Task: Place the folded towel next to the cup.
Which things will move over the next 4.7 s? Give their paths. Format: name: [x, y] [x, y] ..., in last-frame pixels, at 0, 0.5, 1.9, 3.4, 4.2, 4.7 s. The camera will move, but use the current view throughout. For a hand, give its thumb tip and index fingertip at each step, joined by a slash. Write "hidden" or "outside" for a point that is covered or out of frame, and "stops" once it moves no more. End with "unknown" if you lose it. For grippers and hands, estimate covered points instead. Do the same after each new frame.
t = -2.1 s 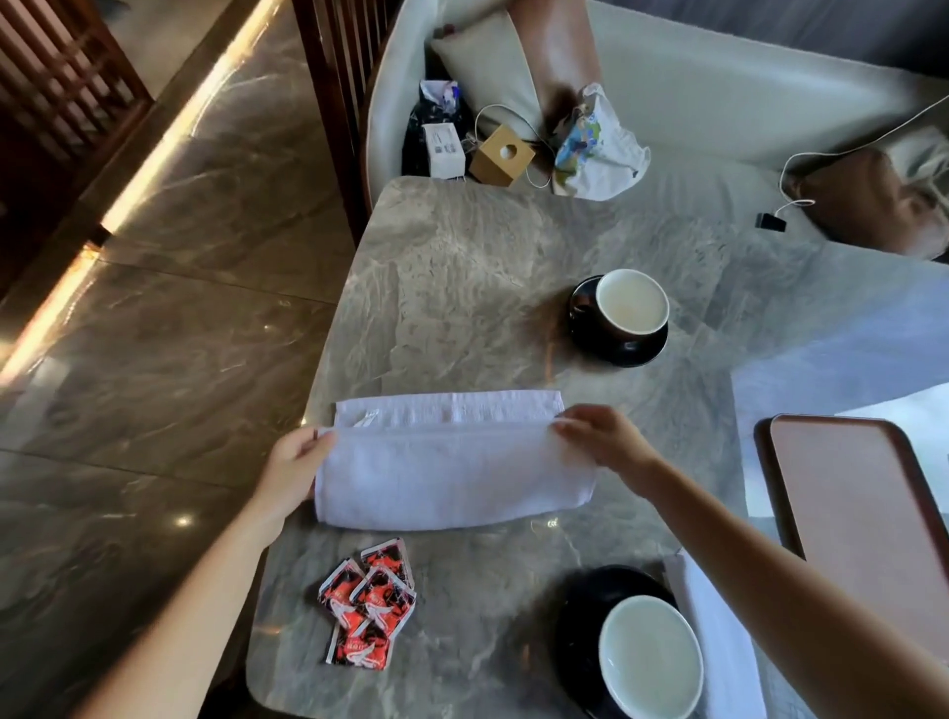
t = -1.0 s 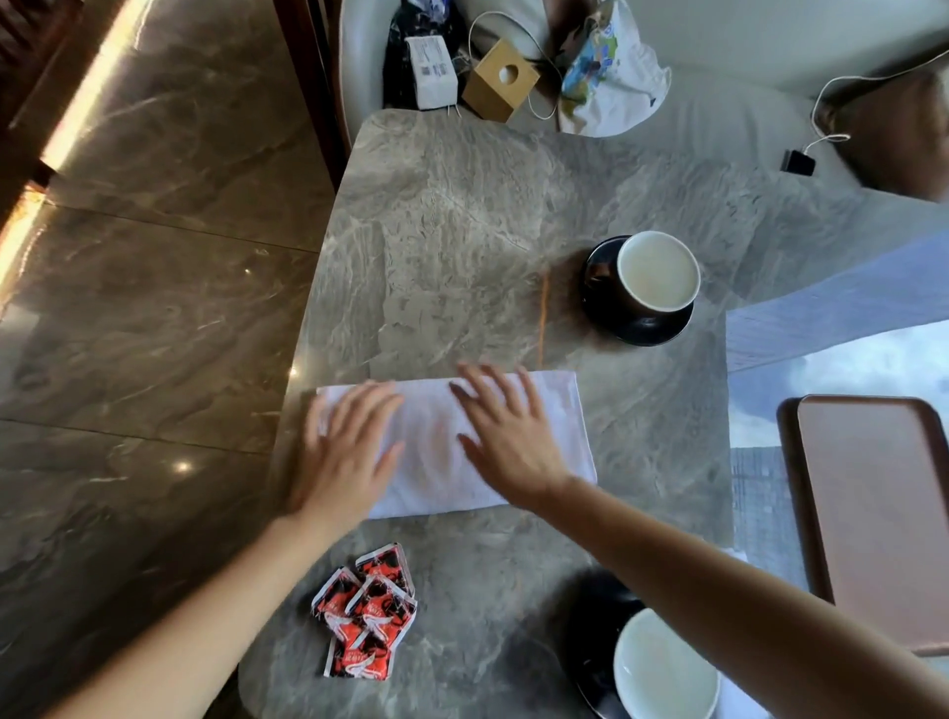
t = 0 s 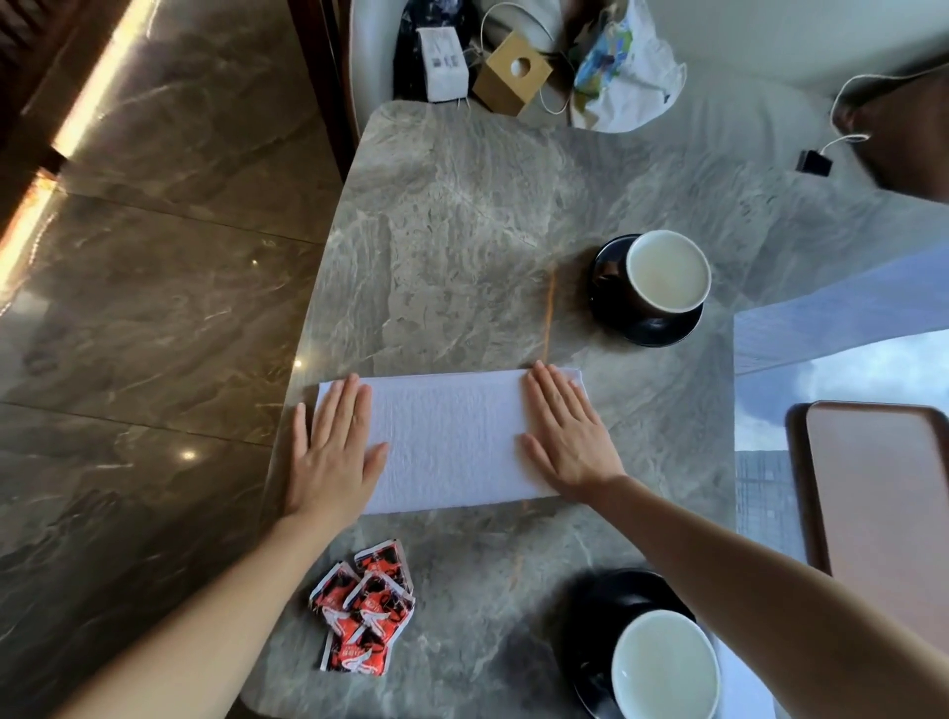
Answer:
white towel: [452, 440] [446, 437] [461, 422] [494, 508] [490, 481] [487, 468]
left hand: [387, 434]/[358, 387] [440, 503]/[409, 457] [424, 579]/[427, 568] [432, 483]/[432, 472] [419, 428]/[417, 424] [471, 521]/[461, 467]
right hand: [524, 430]/[535, 375] [452, 417]/[436, 379] [537, 524]/[516, 518] [555, 464]/[546, 456] [533, 413]/[536, 409] [474, 479]/[462, 428]

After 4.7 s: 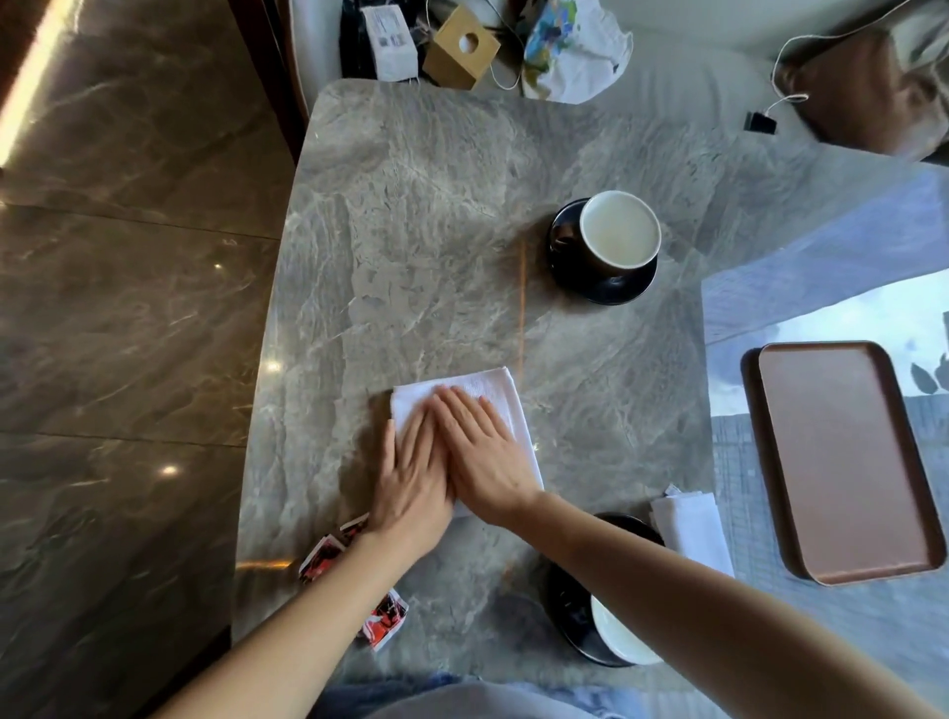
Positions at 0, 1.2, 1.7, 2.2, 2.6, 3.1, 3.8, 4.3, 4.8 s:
white towel: [463, 433] [464, 442] [463, 434] [481, 492] [474, 491] [474, 484] [487, 474] [478, 487] [478, 491]
left hand: [452, 485]/[438, 436] [443, 553]/[444, 494] [433, 518]/[436, 487] [453, 523]/[446, 525] [426, 504]/[419, 519] [420, 479]/[403, 505] [470, 539]/[468, 463] [472, 541]/[465, 468] [472, 561]/[459, 476]
right hand: [451, 443]/[436, 397] [528, 507]/[522, 475] [537, 461]/[529, 447] [534, 439]/[530, 432] [523, 429]/[521, 423] [515, 422]/[519, 418] [517, 411]/[523, 411] [461, 444]/[465, 393] [458, 439]/[467, 386]

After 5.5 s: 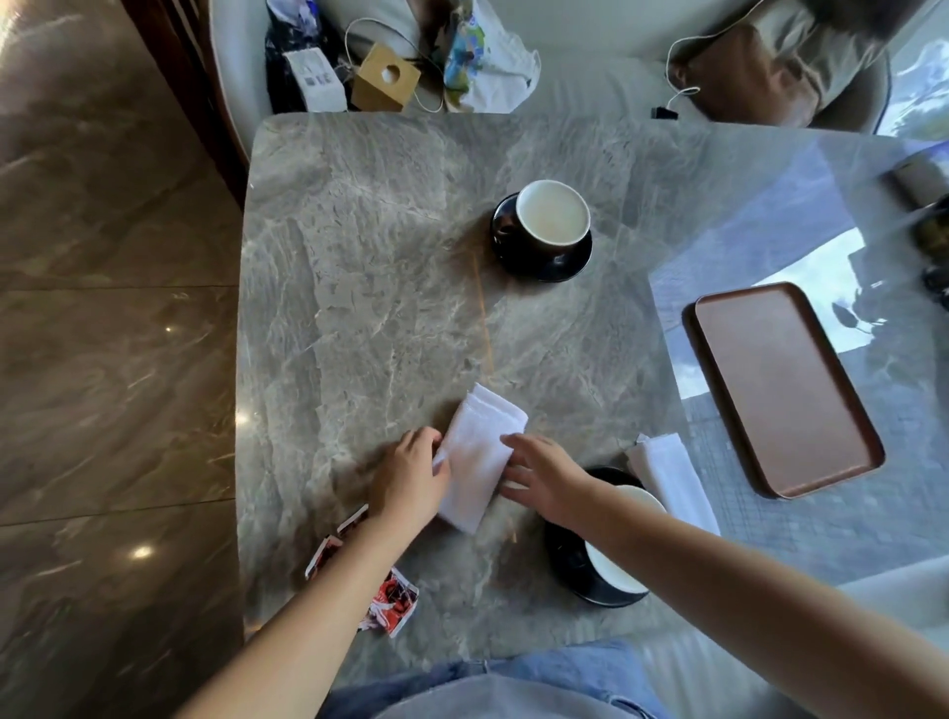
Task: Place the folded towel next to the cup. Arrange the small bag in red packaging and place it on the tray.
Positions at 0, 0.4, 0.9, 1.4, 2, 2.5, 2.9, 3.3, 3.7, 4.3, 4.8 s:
white towel: [479, 457] [497, 425] [635, 330] [624, 230] [604, 232] [610, 232] stops
small red packet: [354, 522] [354, 522] [354, 522] [354, 522] [354, 522] [354, 522] [354, 522] [354, 522] [359, 529] [365, 540] [391, 524]
left hand: [439, 455]/[437, 446] [468, 445]/[464, 439] [627, 358]/[622, 354] [630, 263]/[610, 250] [627, 269]/[613, 260] [628, 268]/[586, 269] [629, 297]/[581, 272] [546, 366]/[505, 317] [431, 447]/[377, 397] [335, 572]/[320, 540] [310, 550]/[303, 535]
right hand: [497, 443]/[498, 444] [498, 429]/[491, 415] [641, 331]/[634, 319] [642, 229]/[647, 211] [626, 247]/[626, 220] [633, 255]/[627, 227] [638, 290]/[642, 253] [574, 352]/[583, 289] [452, 448]/[446, 379] [368, 559]/[344, 506] [385, 514]/[375, 496]

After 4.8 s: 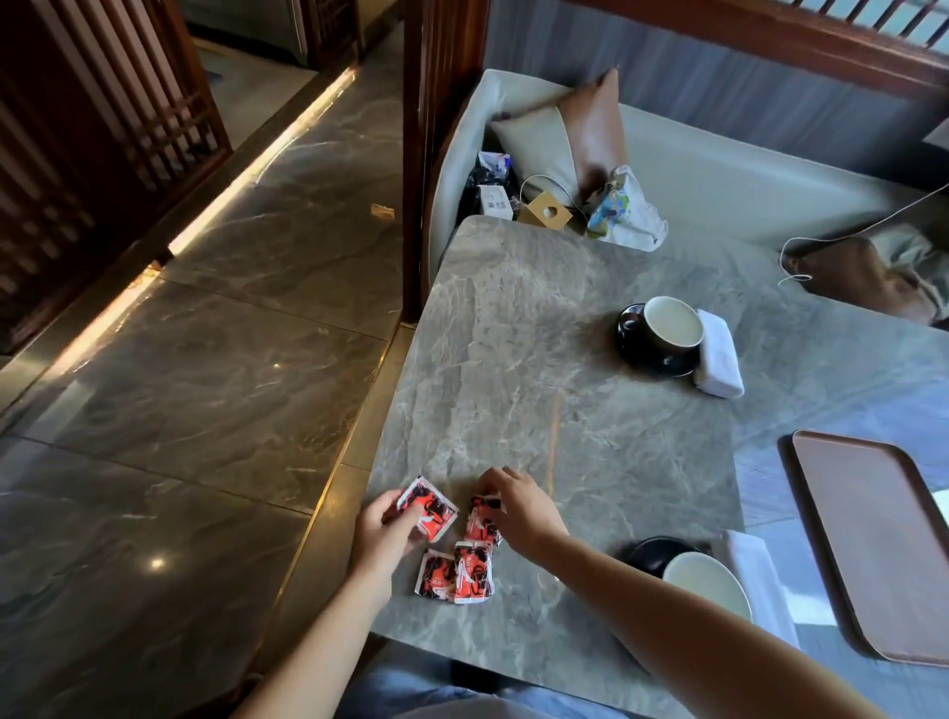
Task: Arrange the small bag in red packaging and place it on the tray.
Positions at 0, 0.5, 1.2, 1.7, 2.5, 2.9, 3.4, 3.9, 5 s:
small red packet: [427, 508] [425, 519] [404, 535] [413, 545] hidden hidden hidden hidden hidden
small red packet: [483, 520] [436, 513] [408, 531] [417, 543] hidden hidden hidden hidden hidden
small red packet: [472, 571] [472, 571] [477, 564] [422, 524] [388, 532] [389, 534] hidden hidden hidden
small red packet: [436, 575] [436, 575] [436, 575] [436, 575] [457, 575] [443, 548] [423, 526] [514, 495] [871, 495]
left hand: [421, 510]/[418, 496] [416, 487]/[423, 505] [401, 514]/[407, 512] [416, 514]/[431, 516] [378, 522]/[389, 513] [383, 516]/[393, 517] [405, 496]/[418, 504] [509, 472]/[525, 472] [865, 461]/[841, 476]
right hand: [484, 506]/[479, 489] [446, 497]/[437, 485] [470, 559]/[472, 530] [431, 517]/[425, 506] [459, 575]/[446, 533] [453, 534]/[455, 543] [431, 484]/[435, 461] [538, 447]/[506, 451] [914, 469]/[868, 467]

